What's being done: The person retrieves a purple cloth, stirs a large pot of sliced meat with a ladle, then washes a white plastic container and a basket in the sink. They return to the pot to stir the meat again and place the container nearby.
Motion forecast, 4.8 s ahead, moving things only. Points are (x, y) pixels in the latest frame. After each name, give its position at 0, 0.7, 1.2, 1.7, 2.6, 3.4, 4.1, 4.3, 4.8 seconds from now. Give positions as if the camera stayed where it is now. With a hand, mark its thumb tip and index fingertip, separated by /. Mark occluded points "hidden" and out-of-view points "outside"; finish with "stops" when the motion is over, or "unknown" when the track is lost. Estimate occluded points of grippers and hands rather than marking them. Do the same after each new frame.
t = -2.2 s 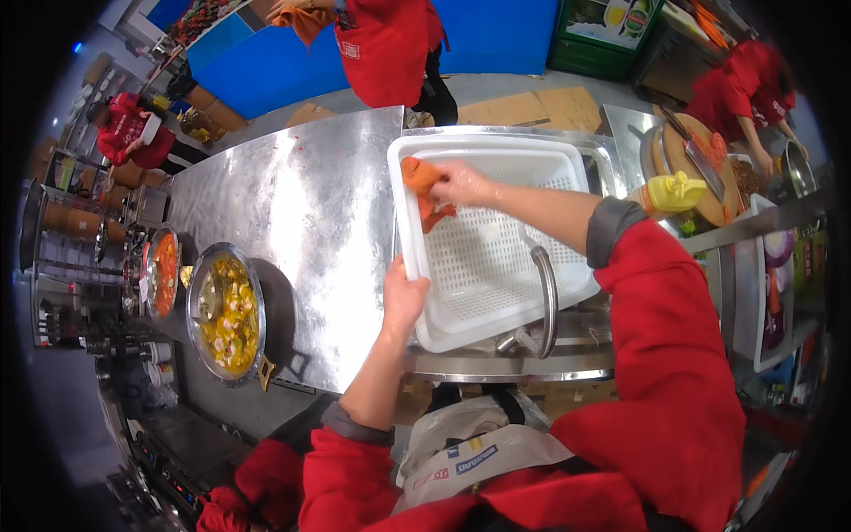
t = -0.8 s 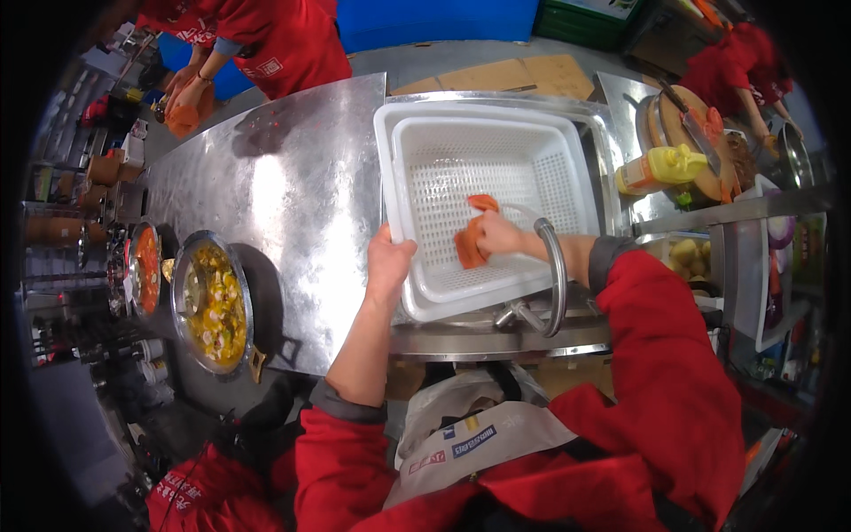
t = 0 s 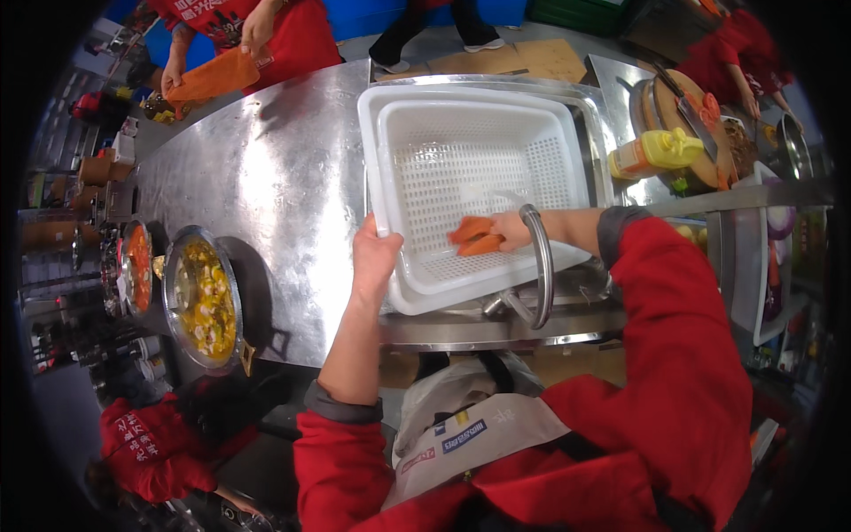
white perforated basket nested in a white plastic tub: (472, 197) (472, 197) (441, 198) (439, 202) (416, 203) (375, 179) (350, 189) (369, 185) (382, 143)
orange cleaning cloth: (475, 235) (503, 199) (481, 164) (405, 249) (479, 208) (561, 216) (538, 226) (534, 163) (508, 140)
left hand: (396, 237)/(397, 213) (393, 229)/(396, 210) (379, 250)/(380, 221) (371, 274)/(358, 232) (355, 271)/(355, 244) (281, 258)/(283, 223) (261, 272)/(261, 242) (275, 267)/(278, 242) (301, 298)/(303, 290)
right hand: (484, 250)/(477, 245) (506, 226)/(502, 211) (483, 162)/(479, 170) (417, 273)/(407, 254) (469, 204)/(461, 200) (557, 208)/(555, 211) (528, 230)/(532, 223) (522, 178)/(518, 174) (505, 113)/(511, 122)

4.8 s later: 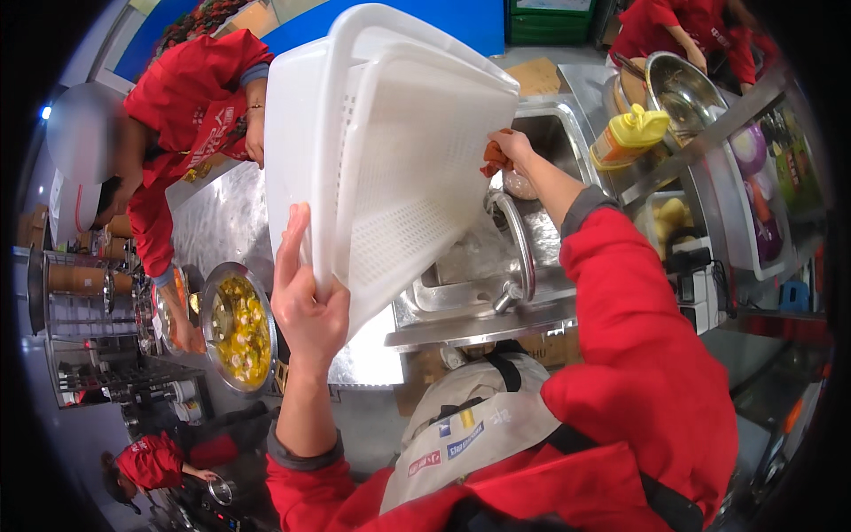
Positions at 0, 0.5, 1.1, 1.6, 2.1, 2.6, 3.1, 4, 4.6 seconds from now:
white perforated basket nested in a white plastic tub: (386, 173) (398, 119) (441, 135) (481, 92) (363, 112) (364, 208) (328, 216) (320, 218) (342, 136)
orange cleaning cloth: (495, 157) hidden hidden hidden (505, 89) (458, 82) (538, 228) (549, 189) (550, 179)
left hand: (325, 283)/(327, 275) (316, 307)/(310, 324) (330, 328)/(313, 370) (330, 294)/(307, 306) (263, 258)/(255, 259) (310, 296)/(308, 288) (436, 299)/(432, 279) (336, 296)/(335, 289) (348, 248)/(354, 227)
right hand: (488, 134)/(494, 140) (496, 84)/(494, 97) (520, 96)/(520, 108) (551, 93)/(549, 103) (500, 62)/(505, 70) (437, 65)/(447, 67) (526, 215)/(529, 222) (536, 182)/(537, 182) (539, 163)/(536, 169)

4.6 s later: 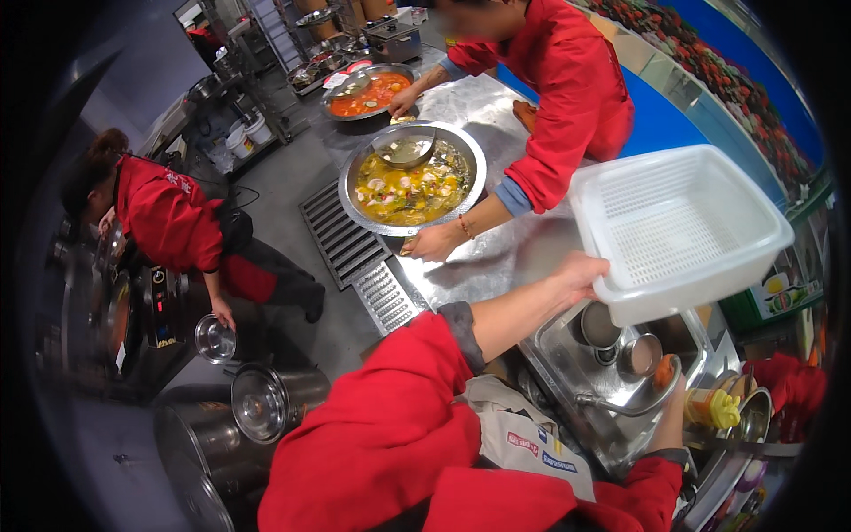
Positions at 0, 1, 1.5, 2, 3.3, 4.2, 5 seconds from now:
white perforated basket nested in a white plastic tub: (675, 229) (584, 309) (353, 205) (291, 66) (190, 96) (161, 88) (168, 109)
orange cleaning cloth: (664, 374) (706, 343) (729, 323) (514, 219) hidden hidden hidden
left hand: (611, 272)/(617, 265) (452, 362)/(478, 331) (312, 285)/(328, 274) (271, 140)/(281, 134) (181, 129)/(182, 130) (163, 108)/(163, 109) (186, 118)/(185, 125)
right hand: (670, 360)/(665, 360) (670, 359)/(668, 358) (732, 316)/(736, 311) (546, 239)/(550, 236) (230, 66)/(234, 69) (178, 77)/(181, 78) (175, 101)/(178, 101)

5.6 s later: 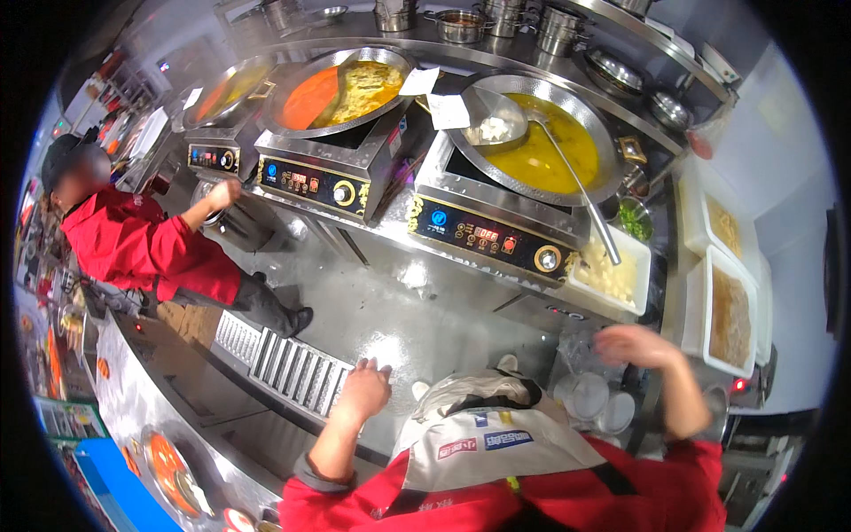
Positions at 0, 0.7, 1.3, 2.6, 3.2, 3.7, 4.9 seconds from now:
left hand: (391, 389)/(390, 369) (327, 408)/(324, 397) (317, 393)/(317, 382) (254, 431)/(254, 422) (194, 374)/(196, 366) (159, 272)/(163, 263) (126, 197)/(130, 188)
right hand: (613, 353)/(602, 339) (404, 326)/(403, 327) (397, 328)/(398, 329) (470, 344)/(472, 345) (362, 372)/(362, 373) (300, 367)/(300, 365) (176, 189)/(181, 189)

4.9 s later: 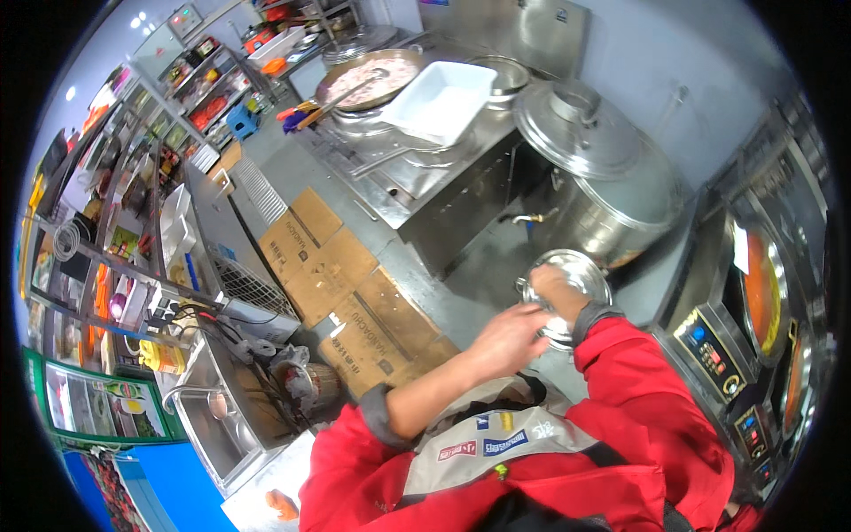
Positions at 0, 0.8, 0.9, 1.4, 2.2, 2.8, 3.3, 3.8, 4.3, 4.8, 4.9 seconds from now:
long metal ladle with wooden handle: (343, 96) (343, 96) (343, 96) (341, 95) (400, 89) (324, 90) (353, 75) (338, 91) (343, 84) (341, 97) (346, 90)
left hand: (542, 340)/(552, 316) (408, 182)/(416, 172) (358, 202)/(370, 189) (282, 239)/(287, 236) (260, 174)/(267, 172) (259, 179)/(265, 179) (259, 162)/(266, 160) (265, 159)/(273, 158) (265, 171)/(273, 169) (266, 166)/(275, 164) (264, 164)/(273, 161)
right hand: (538, 280)/(539, 279) (436, 75)/(432, 74) (383, 90)/(379, 91) (334, 112)/(335, 117) (391, 116)/(403, 108) (319, 100)/(319, 101) (345, 94)/(356, 87) (329, 122)/(342, 106) (328, 117)/(342, 106) (331, 123)/(342, 116) (334, 120)/(346, 113)

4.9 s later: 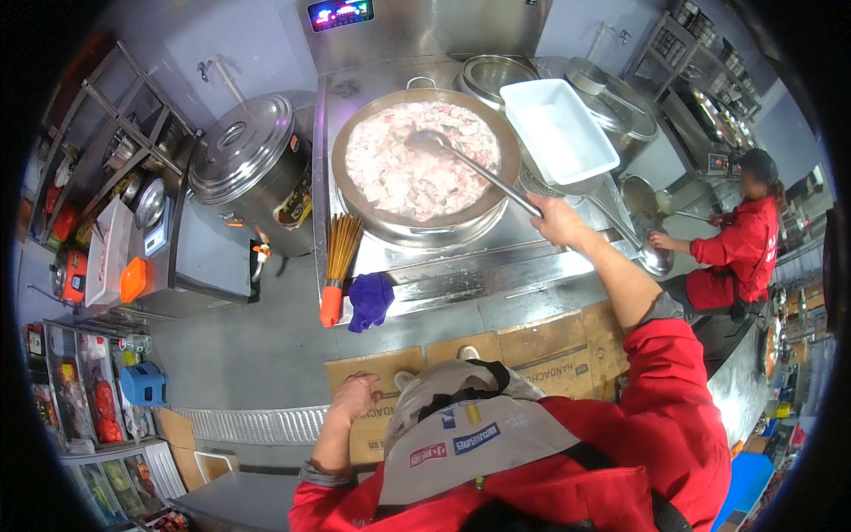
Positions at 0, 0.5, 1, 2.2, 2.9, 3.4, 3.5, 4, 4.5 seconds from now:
long metal ladle with wooden handle: (487, 176) (513, 170) (478, 197) (480, 196) (456, 219) (490, 185) (500, 192) (492, 196) (507, 215)
left hand: (380, 395)/(375, 378) (371, 443)/(363, 439) (381, 441)/(375, 438) (368, 417)/(361, 414) (367, 432)/(366, 425) (360, 434)/(357, 427) (366, 432)/(364, 424) (368, 329)/(372, 320) (302, 173)/(296, 171)
right hand: (539, 222)/(532, 203) (534, 199)/(542, 196) (504, 201)/(502, 209) (540, 239)/(528, 212) (530, 262)/(521, 250) (538, 237)/(533, 214) (547, 243)/(543, 220) (495, 235)/(492, 215) (414, 387)/(407, 376)

